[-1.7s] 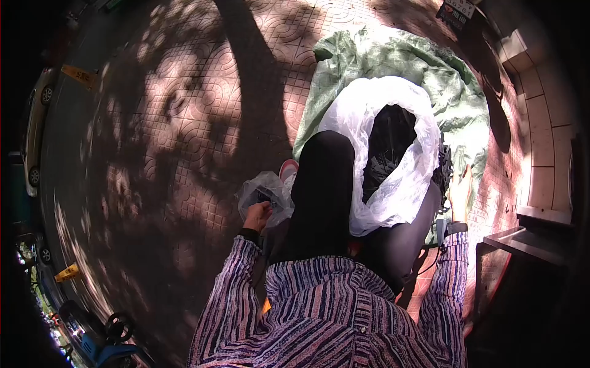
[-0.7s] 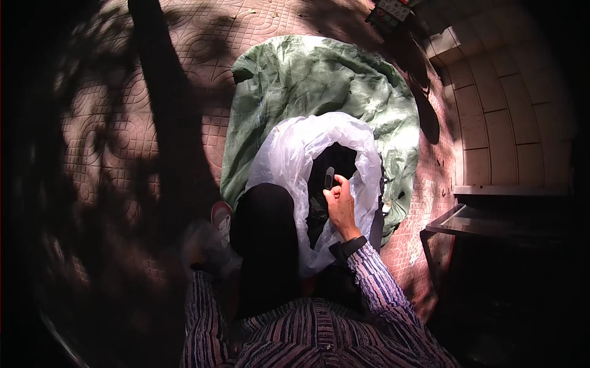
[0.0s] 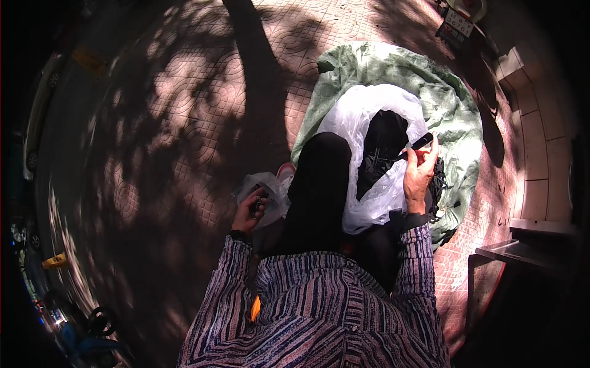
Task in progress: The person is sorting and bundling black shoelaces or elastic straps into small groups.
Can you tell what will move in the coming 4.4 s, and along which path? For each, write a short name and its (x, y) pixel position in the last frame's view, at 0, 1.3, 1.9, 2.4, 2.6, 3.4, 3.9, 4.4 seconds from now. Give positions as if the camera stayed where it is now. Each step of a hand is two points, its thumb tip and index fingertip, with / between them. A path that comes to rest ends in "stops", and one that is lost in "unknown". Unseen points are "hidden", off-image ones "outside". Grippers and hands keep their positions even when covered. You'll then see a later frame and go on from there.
black strap: (419, 144) hidden hidden hidden hidden hidden (348, 235) (357, 238)
handful of small metal buckles: (257, 205) hidden hidden hidden hidden hidden (324, 218) (334, 225)
left hand: (254, 195)/(260, 192) (443, 271)/(445, 273) (447, 336)/(446, 339) (451, 332)/(450, 335) (453, 326)/(453, 328) (417, 241)/(422, 241) (338, 227)/(345, 217) (345, 234)/(352, 223)

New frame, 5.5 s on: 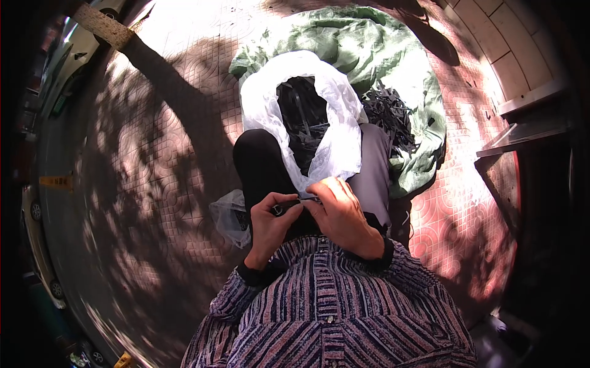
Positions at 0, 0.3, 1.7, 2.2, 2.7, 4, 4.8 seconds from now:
black strap: (305, 197) (307, 198) (307, 201) (308, 203) (310, 199) (307, 214) (305, 210)
left hand: (302, 210)/(299, 202) (305, 207)/(301, 199) (296, 206)/(297, 203) (299, 203)/(299, 202) (282, 200)/(291, 196) (305, 218)/(304, 209) (299, 213)/(299, 202)
right hand: (305, 209)/(308, 192) (308, 196)/(311, 200) (306, 191)/(304, 203) (300, 203)/(306, 203) (307, 202)/(310, 190) (307, 202)/(303, 206) (309, 202)/(312, 218)

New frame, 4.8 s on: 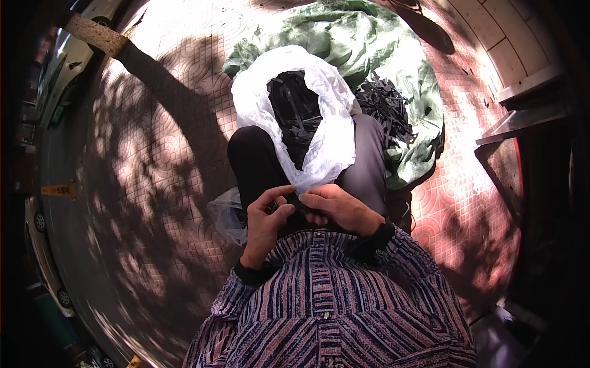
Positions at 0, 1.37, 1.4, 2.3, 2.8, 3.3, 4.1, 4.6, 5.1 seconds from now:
black strap: hidden hidden hidden (307, 202) (303, 208) (300, 208) (300, 199) (309, 184) (306, 186)
handful of small metal buckles: (274, 209) (265, 226) (266, 226) (281, 204) (275, 208) (277, 210) (280, 203) (285, 203) (280, 202)
left hand: (294, 206)/(294, 196) (272, 209)/(281, 203) (272, 209)/(280, 202) (289, 198)/(292, 188) (281, 200)/(287, 191) (295, 213)/(295, 202) (300, 200)/(296, 192) (304, 198)/(296, 194) (292, 194)/(294, 192)
right hand: (303, 196)/(307, 212) (294, 110)/(302, 106) (293, 111)/(301, 107) (321, 216)/(310, 199) (318, 219)/(304, 206) (307, 214)/(300, 208) (291, 201)/(302, 191) (305, 177)/(310, 191) (304, 180)/(307, 196)

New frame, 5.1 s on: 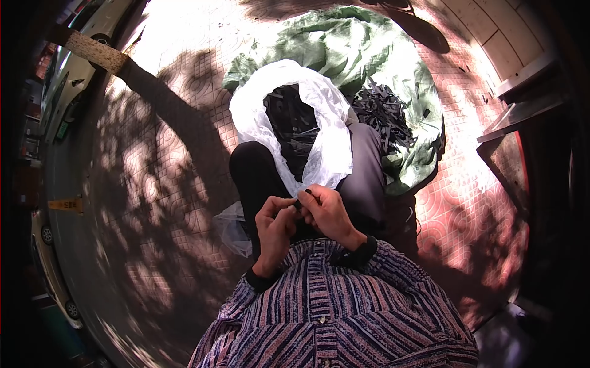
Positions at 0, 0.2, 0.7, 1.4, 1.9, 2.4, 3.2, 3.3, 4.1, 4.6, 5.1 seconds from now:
black strap: (303, 198) (303, 199) (307, 200) (304, 207) (299, 209) (306, 215) (306, 208) (308, 212) hidden hidden hidden
black strap: hidden hidden hidden hidden hidden hidden hidden hidden hidden (297, 110) (309, 184)
handful of small metal buckles: (279, 214) (278, 215) (278, 215) (279, 222) (281, 216) (283, 218) (285, 217) (281, 215) (280, 228) (267, 228) (274, 211)
left hand: (291, 206)/(292, 204) (291, 207)/(292, 204) (294, 208)/(292, 207) (284, 213)/(288, 203) (298, 216)/(298, 205) (306, 218)/(303, 210) (307, 217)/(307, 206) (303, 213)/(304, 203) (289, 214)/(293, 208) (268, 210)/(277, 206) (275, 196)/(284, 194)
right hand: (301, 192)/(305, 208) (301, 194)/(303, 207) (299, 198)/(301, 208) (301, 214)/(303, 203) (308, 212)/(307, 210) (304, 205)/(302, 210) (310, 206)/(312, 223) (312, 201)/(312, 219) (323, 127)/(324, 120) (293, 116)/(296, 107) (325, 198)/(315, 179)

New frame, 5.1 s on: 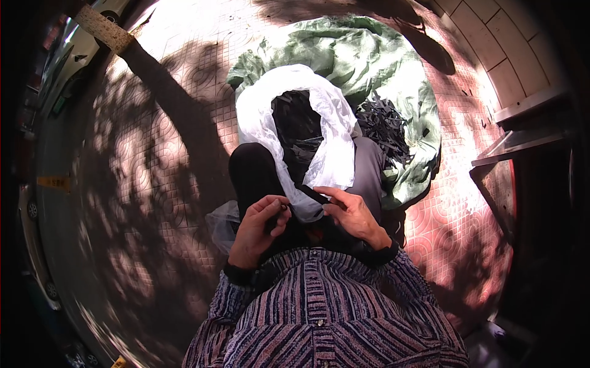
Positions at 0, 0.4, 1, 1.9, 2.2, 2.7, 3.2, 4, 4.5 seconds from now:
black strap: (312, 194) (308, 214) (306, 226) (302, 220) (304, 209) stops
left hand: (277, 203)/(286, 201) (290, 221)/(293, 209) (299, 231)/(302, 216) (301, 221)/(298, 213) (302, 219)/(298, 211) (297, 218)/(296, 212) (292, 216)/(296, 212) (295, 216)/(295, 213) (280, 216)/(291, 207)
right hand: (325, 209)/(317, 189) (322, 222)/(317, 205) (311, 231)/(307, 221) (298, 225)/(305, 215) (304, 205)/(309, 211) (304, 203)/(301, 215) (304, 203)/(301, 216) (296, 214)/(300, 216) (301, 222)/(302, 203)

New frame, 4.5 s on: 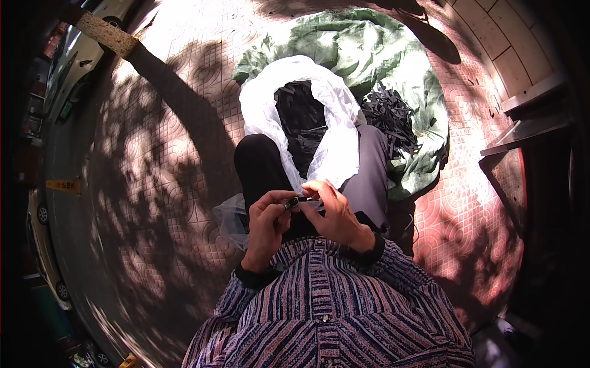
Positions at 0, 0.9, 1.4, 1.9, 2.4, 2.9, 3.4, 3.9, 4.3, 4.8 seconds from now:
black strap: (307, 199) (301, 204) (313, 214) (308, 215) (318, 201) hidden hidden hidden hidden hidden
black strap: hidden hidden hidden hidden hidden hidden hidden (313, 129) (306, 192) (304, 210)
handful of small metal buckles: (280, 213) (281, 212) (282, 215) (289, 219) (288, 223) (287, 227) (276, 223) (274, 209) (275, 201) (277, 211)
left hand: (282, 203)/(293, 195) (301, 212)/(299, 204) (305, 216)/(304, 207) (312, 224)/(311, 213) (312, 208)/(312, 208) (290, 206)/(299, 208) (277, 210)/(286, 210) (276, 194)/(285, 190) (286, 201)/(288, 188) (286, 208)/(292, 197)
right hand: (303, 209)/(303, 189) (303, 203)/(296, 203) (308, 203)/(313, 197) (308, 213)/(315, 229) (324, 203)/(327, 212) (397, 118)/(396, 123) (306, 131)/(304, 126) (315, 138)/(315, 128) (326, 205)/(314, 188) (320, 221)/(307, 203)

